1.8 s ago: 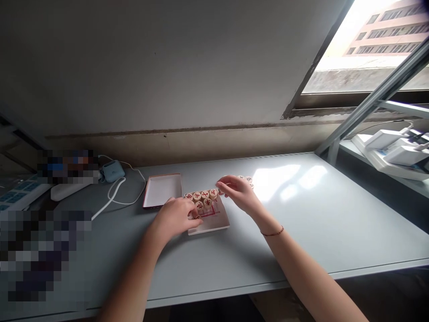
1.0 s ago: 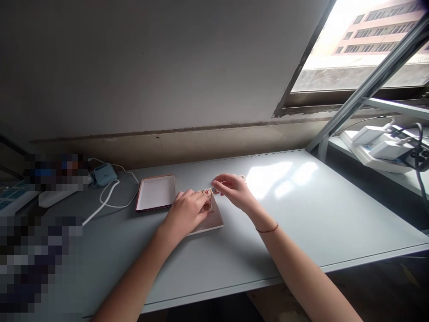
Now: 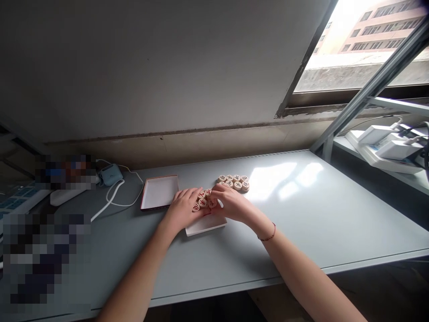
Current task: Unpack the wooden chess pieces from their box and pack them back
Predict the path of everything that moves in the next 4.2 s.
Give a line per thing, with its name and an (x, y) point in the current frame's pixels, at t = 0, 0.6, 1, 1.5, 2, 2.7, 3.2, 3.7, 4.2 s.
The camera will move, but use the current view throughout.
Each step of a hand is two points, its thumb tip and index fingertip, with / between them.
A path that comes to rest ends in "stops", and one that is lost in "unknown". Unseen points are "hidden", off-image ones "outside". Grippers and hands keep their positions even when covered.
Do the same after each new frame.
stack of round wooden chess pieces: (222, 179) (222, 179) (222, 176) (215, 177) (198, 195) (193, 206) (187, 207) stops
left hand: (209, 210)/(204, 189) (206, 209)/(205, 190) (201, 207)/(200, 185) (197, 197)/(197, 181) (194, 201)/(199, 191) (190, 213)/(190, 216) (184, 185)/(187, 187) (183, 192)/(186, 195) (186, 195)/(189, 197)
right hand: (214, 207)/(215, 207) (216, 204)/(217, 205) (220, 177)/(220, 175) (210, 178)/(209, 179) (199, 194)/(200, 192) (200, 208)/(196, 204) (196, 218)/(195, 218) (198, 217)/(199, 218) (196, 220)/(195, 219)

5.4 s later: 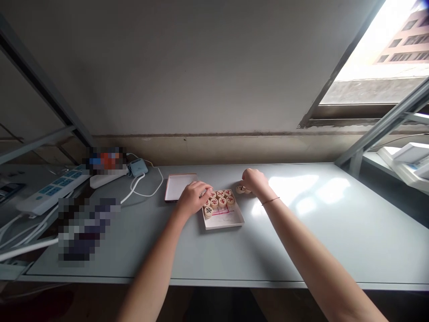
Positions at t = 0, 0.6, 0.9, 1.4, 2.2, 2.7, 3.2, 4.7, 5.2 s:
stack of round wooden chess pieces: (245, 181) (220, 192) (213, 201) (213, 206) (212, 210) (209, 209) (208, 209) hidden hidden
stack of round wooden chess pieces: (254, 182) (254, 182) (254, 182) (254, 182) (254, 182) (254, 182) (254, 182) (224, 197) (220, 208)
left hand: (210, 189)/(213, 192) (223, 196)/(224, 189) (218, 203)/(220, 201) (218, 210)/(221, 205) (219, 216)/(217, 216) (215, 218)/(220, 193) (214, 216)/(220, 193) (232, 202)/(233, 194) (228, 216)/(227, 216)
right hand: (246, 184)/(243, 181) (224, 187)/(223, 181) (233, 182)/(232, 183) (229, 189)/(228, 187) (230, 192)/(226, 186) (216, 214)/(215, 216) (216, 213)/(216, 216) (227, 194)/(223, 189) (238, 187)/(235, 188)

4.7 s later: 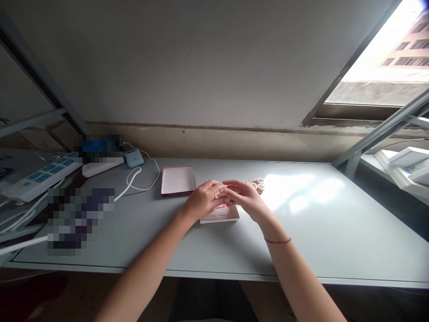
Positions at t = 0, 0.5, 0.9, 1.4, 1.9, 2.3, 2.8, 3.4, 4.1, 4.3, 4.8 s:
stack of round wooden chess pieces: (221, 192) (217, 202) (213, 203) (213, 203) stops
stack of round wooden chess pieces: (259, 181) (259, 181) (259, 181) (259, 181) (259, 181) (259, 181) (259, 179) (244, 178) (223, 193) (226, 202) (225, 202)
left hand: (229, 197)/(230, 190) (224, 211)/(222, 211) (222, 209)/(222, 201) (219, 202)/(225, 201) (219, 202)/(223, 189) (220, 211)/(221, 189) (215, 207)/(221, 187) (222, 209)/(224, 184) (229, 196)/(230, 193) (235, 206)/(229, 205) (232, 209)/(227, 208)
right hand: (225, 189)/(221, 185) (236, 183)/(233, 183) (230, 205)/(226, 200) (225, 208)/(223, 211) (225, 207)/(224, 209) (223, 207)/(226, 210) (258, 175)/(260, 179) (240, 177)/(240, 174) (241, 180)/(241, 182) (245, 179)/(244, 180) (237, 188)/(236, 187)

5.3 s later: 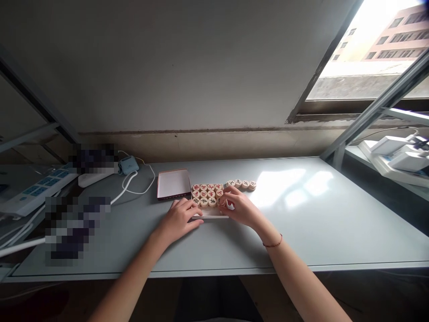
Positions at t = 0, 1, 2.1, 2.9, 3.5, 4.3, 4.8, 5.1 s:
stack of round wooden chess pieces: (230, 184) (204, 189) (198, 211) stops
stack of round wooden chess pieces: (238, 184) (238, 184) (238, 184) (238, 184) (230, 183) (207, 207) stops
left hand: (200, 220)/(201, 217) (203, 192)/(206, 184) (201, 218)/(206, 213) (197, 208)/(203, 210) (204, 192)/(209, 189) (208, 214)/(210, 209) (209, 215)/(212, 211) (208, 216)/(208, 211)
right hand: (221, 207)/(221, 209) (203, 191)/(203, 186) (213, 196)/(211, 190) (217, 199)/(211, 200) (228, 187)/(225, 180) (219, 189)/(218, 184) (216, 198)/(215, 193) (212, 208)/(216, 203)

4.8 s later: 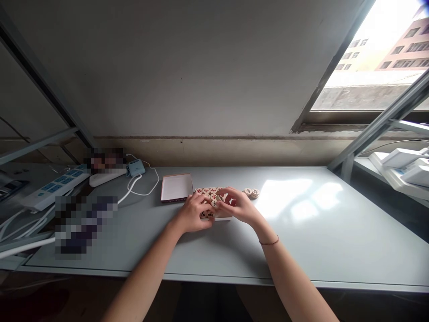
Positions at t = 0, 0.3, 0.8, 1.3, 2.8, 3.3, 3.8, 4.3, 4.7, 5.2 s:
stack of round wooden chess pieces: (247, 192) (247, 192) (247, 192) (244, 192) (217, 199) (213, 213) (214, 213) (212, 214) (211, 213) hidden
left hand: (211, 219)/(214, 215) (210, 220)/(210, 215) (208, 220)/(214, 208) (214, 221)/(215, 217) (219, 207)/(221, 195) (217, 214)/(216, 214) (218, 220)/(218, 216) (213, 221)/(215, 211) (215, 218)/(217, 208) (222, 200)/(226, 201)
right hand: (217, 202)/(217, 198) (214, 213)/(217, 208) (211, 212)/(214, 215) (246, 195)/(241, 186) (218, 198)/(217, 193) (220, 194)/(220, 191) (223, 209)/(219, 203) (217, 217)/(218, 217) (224, 196)/(224, 199) (254, 197)/(247, 192)

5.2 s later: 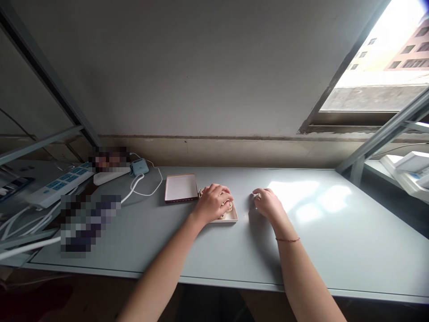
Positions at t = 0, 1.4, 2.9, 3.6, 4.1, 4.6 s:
printed cardboard box lid: (181, 188) (181, 188) (214, 186) (216, 204) (216, 198) (218, 198)
stack of round wooden chess pieces: (257, 197) (234, 210) (230, 211) hidden hidden hidden
left hand: (227, 201)/(232, 202) (229, 219)/(231, 215) (200, 188)/(193, 178) (205, 205)/(204, 206) (201, 197)/(201, 194) (191, 185)/(192, 189)
right hand: (260, 198)/(253, 193) (236, 215)/(231, 209) (233, 187)/(228, 184) (227, 212)/(231, 207) (230, 200)/(231, 199) (241, 189)/(241, 194)

